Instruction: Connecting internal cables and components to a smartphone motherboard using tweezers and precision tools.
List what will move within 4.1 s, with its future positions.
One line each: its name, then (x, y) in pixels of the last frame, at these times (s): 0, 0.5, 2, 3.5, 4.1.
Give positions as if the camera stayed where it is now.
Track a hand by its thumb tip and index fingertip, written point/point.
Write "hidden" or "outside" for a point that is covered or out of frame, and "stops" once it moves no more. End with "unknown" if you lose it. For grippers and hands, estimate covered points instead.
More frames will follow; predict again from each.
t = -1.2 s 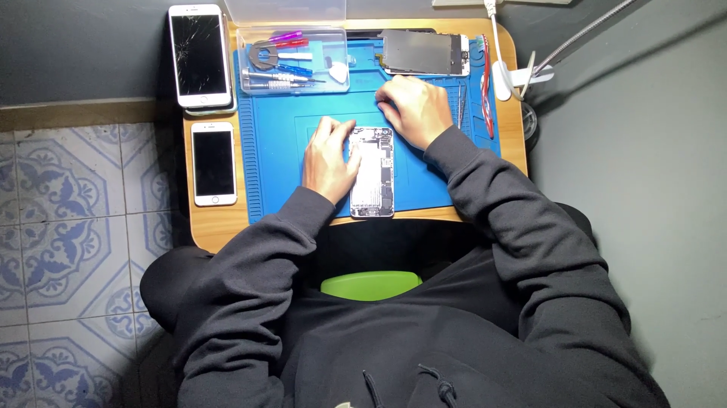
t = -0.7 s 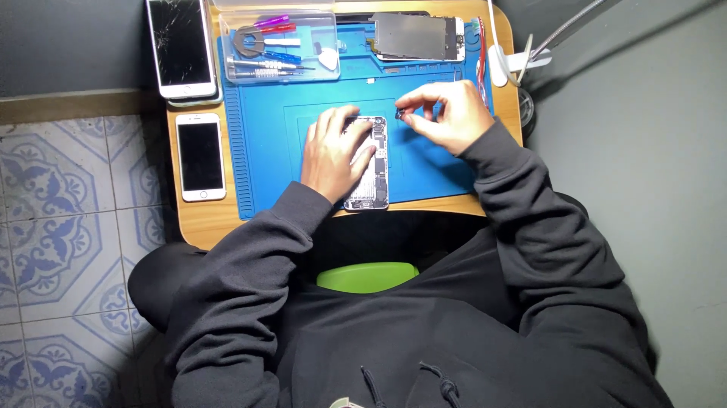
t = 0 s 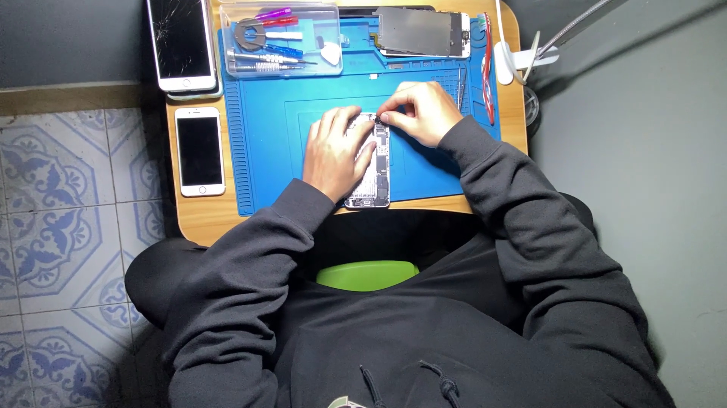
right hand: (384, 115)/(380, 114) (381, 118)/(378, 112) (381, 111)/(383, 114) (379, 113)/(383, 113) (372, 79)/(379, 80)

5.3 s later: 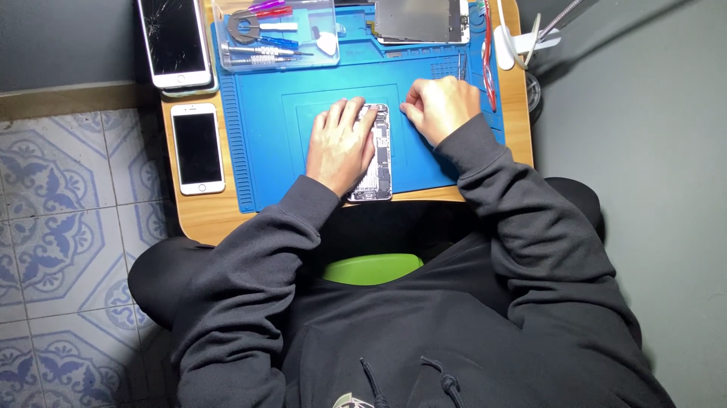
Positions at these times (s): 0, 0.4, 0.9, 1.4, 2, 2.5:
right hand: (402, 103)/(415, 105) (405, 105)/(409, 105) (408, 106)/(409, 106) (407, 102)/(408, 103) (387, 109)/(388, 109) (380, 108)/(384, 105)

